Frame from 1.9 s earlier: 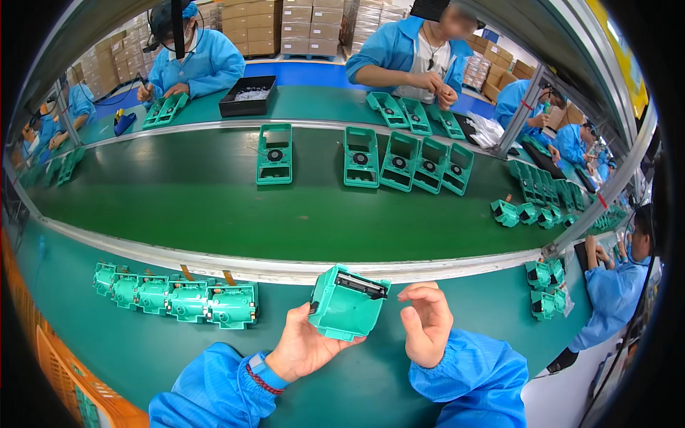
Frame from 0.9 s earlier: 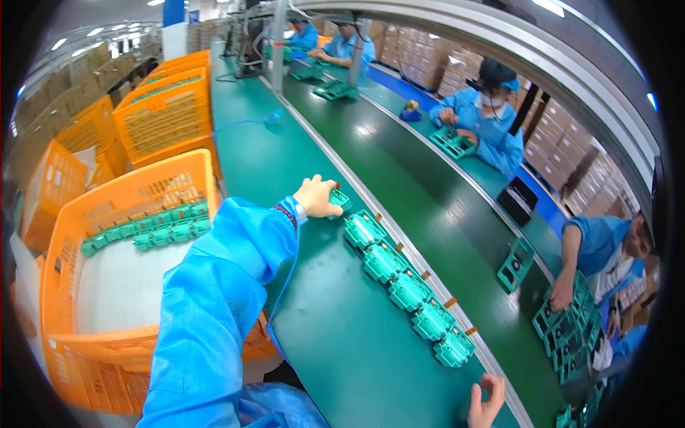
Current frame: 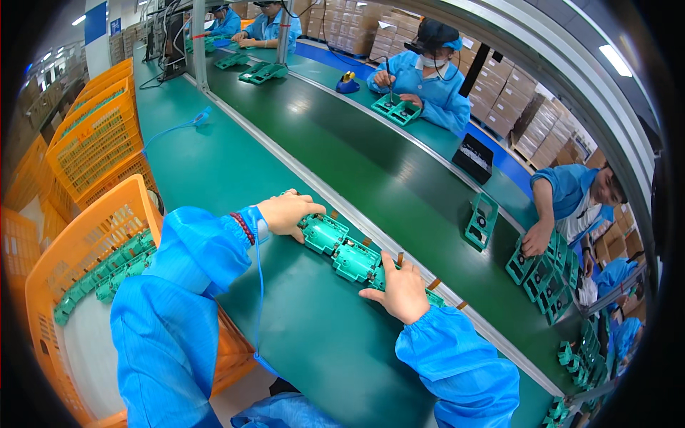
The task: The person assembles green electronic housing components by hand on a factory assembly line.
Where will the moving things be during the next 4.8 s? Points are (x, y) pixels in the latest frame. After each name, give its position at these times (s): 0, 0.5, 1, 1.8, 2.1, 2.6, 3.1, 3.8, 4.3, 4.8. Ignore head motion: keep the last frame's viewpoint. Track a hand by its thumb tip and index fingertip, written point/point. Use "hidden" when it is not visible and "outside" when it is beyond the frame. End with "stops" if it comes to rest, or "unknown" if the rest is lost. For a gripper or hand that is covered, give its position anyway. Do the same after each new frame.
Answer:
green housing with ribbon cable: (292, 209) (199, 213) (55, 321) (52, 339) (57, 334) (65, 335) (44, 305) hidden hidden hidden
row of three green housings: (353, 260) (309, 246) (104, 303) (78, 321) (83, 316) (89, 317) (72, 293) hidden hidden hidden
pair of green housings: (430, 301) (430, 301) (430, 301) (430, 301) (430, 301) (430, 301) (430, 301) (430, 301) (402, 283) (432, 285)
green housing with ribbon cable: (566, 353) (566, 353) (566, 353) (566, 353) (566, 353) (566, 353) (566, 353) (566, 353) (566, 353) (532, 317)
left hand: (297, 244)/(324, 213) (234, 249)/(250, 206) (82, 331)/(69, 298) (68, 346)/(56, 322) (73, 339)/(63, 317) (80, 340)/(71, 320) (75, 303)/(68, 274) (369, 320)/(401, 274) (393, 321)/(410, 276) (447, 328)/(460, 304)
right hand: (364, 294)/(388, 255) (337, 279)/(341, 231) (129, 313)/(116, 281) (91, 326)/(79, 303) (96, 321)/(84, 299) (102, 323)/(89, 301) (142, 338)/(124, 312) (459, 398)/(469, 377) (537, 351)/(559, 338) (520, 331)/(541, 320)

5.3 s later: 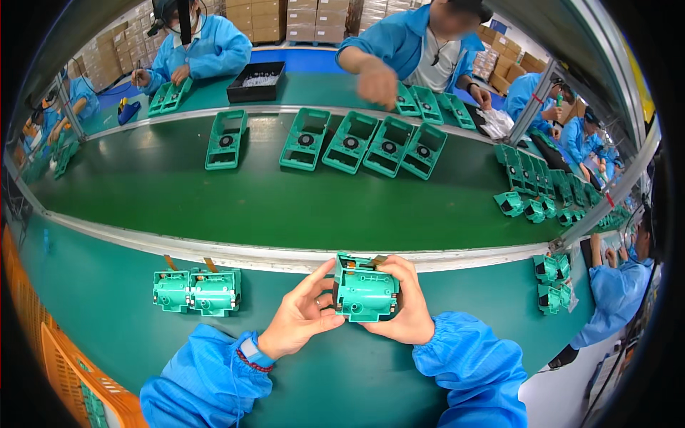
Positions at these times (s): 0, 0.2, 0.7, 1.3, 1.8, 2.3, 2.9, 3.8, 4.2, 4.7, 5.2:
green housing with ribbon cable: (366, 289) (368, 287) (366, 282) (377, 292) (371, 285) (370, 303) (305, 304) (291, 305) stops
green housing with ribbon cable: (510, 203) (510, 203) (510, 203) (510, 203) (510, 203) (510, 203) (510, 203) (510, 203) (507, 204) (490, 211) (429, 277)
left hand: (342, 319)/(333, 260) (342, 313)/(336, 260) (342, 309)/(333, 256) (352, 319)/(339, 261) (374, 326)/(350, 262) (325, 291)/(374, 289) (316, 322)/(295, 294) (411, 328)/(415, 305) (414, 327)/(420, 306) (420, 321)/(424, 298) (415, 310)/(387, 258)
right hand: (361, 318)/(379, 269) (365, 318)/(381, 269) (399, 292)/(375, 268) (408, 298)/(388, 268) (393, 312)/(393, 289) (379, 343)/(411, 288) (388, 325)/(403, 291) (514, 203)/(533, 197) (498, 210)/(514, 203) (479, 227)/(486, 222) (430, 317)/(459, 281)

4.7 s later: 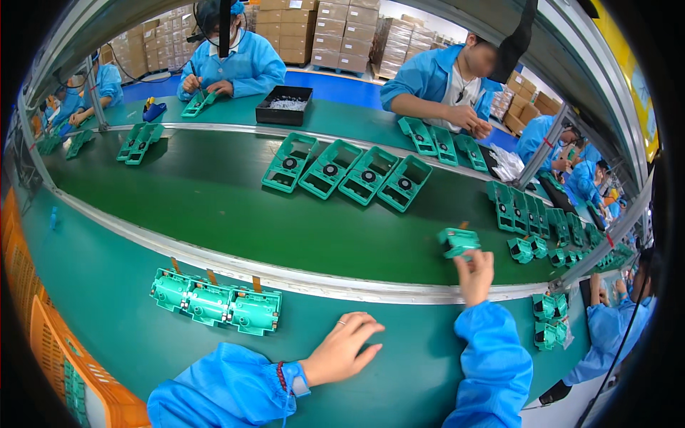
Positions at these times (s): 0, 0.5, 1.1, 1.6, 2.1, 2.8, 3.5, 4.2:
green housing with ribbon cable: (459, 243) (380, 302) (375, 314) (384, 316) (390, 318) (400, 323) stops
small beige tape scrap: hidden hidden hidden (371, 306) (383, 312) (395, 331) (403, 324) (427, 245)
left hand: (376, 349)/(382, 326) (363, 333)/(343, 279) (354, 345)/(346, 286) (363, 344)/(353, 289) (366, 347)/(357, 292) (369, 348)/(365, 311) stops
right hand: (457, 262)/(465, 256) (383, 345)/(415, 310) (403, 328)/(391, 293) (412, 321)/(392, 304) (414, 315)/(393, 305) (429, 329)/(408, 302) (428, 329)/(423, 318) (461, 272)/(462, 269)

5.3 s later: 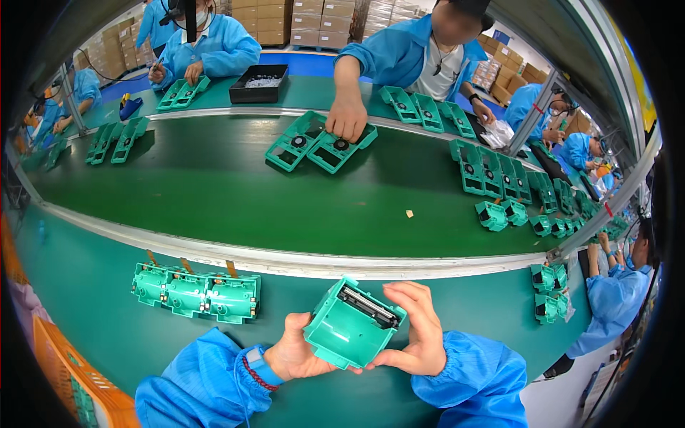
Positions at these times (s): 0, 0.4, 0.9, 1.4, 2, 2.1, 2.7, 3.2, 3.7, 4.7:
pair of green housings: (170, 289) (170, 289) (154, 296) (177, 284) (178, 291) (140, 304) hidden (103, 416) (100, 416) hidden
green housing with ribbon cable: (233, 297) (233, 297) (233, 297) (235, 299) (230, 301) (189, 310) hidden (99, 388) (97, 389) hidden
green housing with ribbon cable: (353, 324) (359, 315) (305, 313) (272, 307) (132, 364) (118, 368) (71, 377) (97, 366) (96, 368) hidden
left hand: (299, 306)/(369, 317) (359, 339)/(346, 292) (206, 319)/(190, 251) (180, 312)/(189, 267) (186, 307)/(182, 280) (141, 310)/(141, 288) unknown
right hand: (364, 361)/(388, 291) (378, 330)/(394, 278) (313, 345)/(314, 294) (269, 327)/(255, 272) (256, 318)/(234, 274) (218, 322)/(185, 280) unknown

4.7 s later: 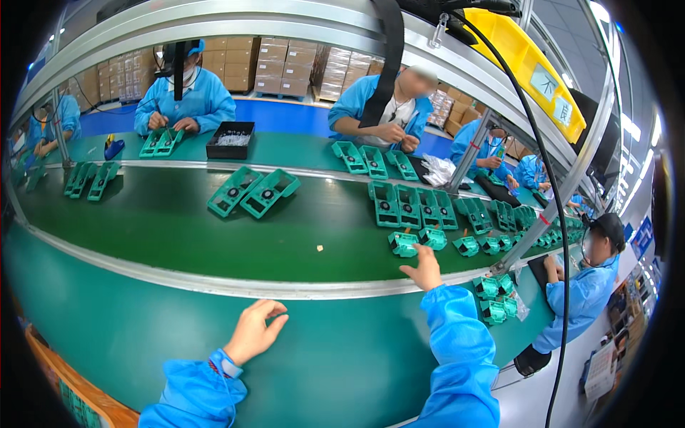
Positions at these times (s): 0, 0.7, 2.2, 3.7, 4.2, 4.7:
green housing with ribbon cable: (404, 244) (335, 282) (331, 304) (210, 301) (168, 327) (166, 320)
left hand: (286, 321)/(283, 314) (304, 316)/(299, 285) (312, 325)/(305, 289) (222, 317)/(198, 289) (173, 369)/(163, 368) (120, 419)/(124, 410)
right hand: (401, 270)/(412, 247) (333, 305)/(349, 266) (356, 310)/(337, 293) (351, 319)/(352, 300) unknown

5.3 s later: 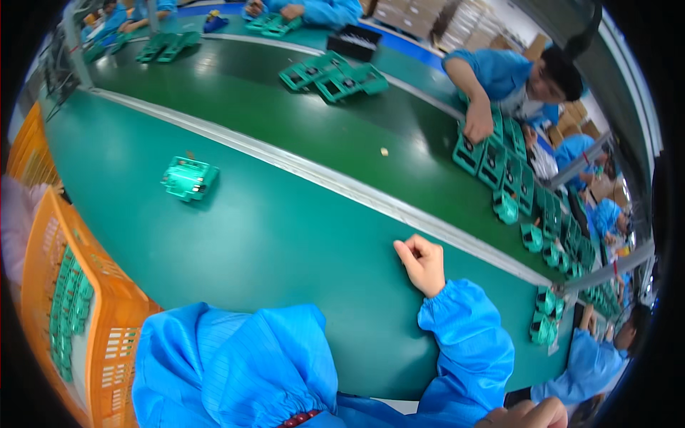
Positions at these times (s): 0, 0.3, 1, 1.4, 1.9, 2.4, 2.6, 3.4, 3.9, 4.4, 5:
green housing with ribbon cable: (505, 207) (505, 207) (505, 207) (501, 206) (438, 230) (440, 227) (442, 230) (450, 233) (452, 228) (447, 255) (446, 253)
right hand: (397, 245)/(404, 254) (396, 251)/(404, 262) (483, 214)/(485, 213) (492, 226)/(512, 203) (419, 273)/(443, 229) (449, 257)/(427, 236) (450, 258)/(431, 236) (451, 274)/(441, 237) (446, 272)/(444, 242) (415, 307)/(460, 250) (427, 301)/(467, 247)

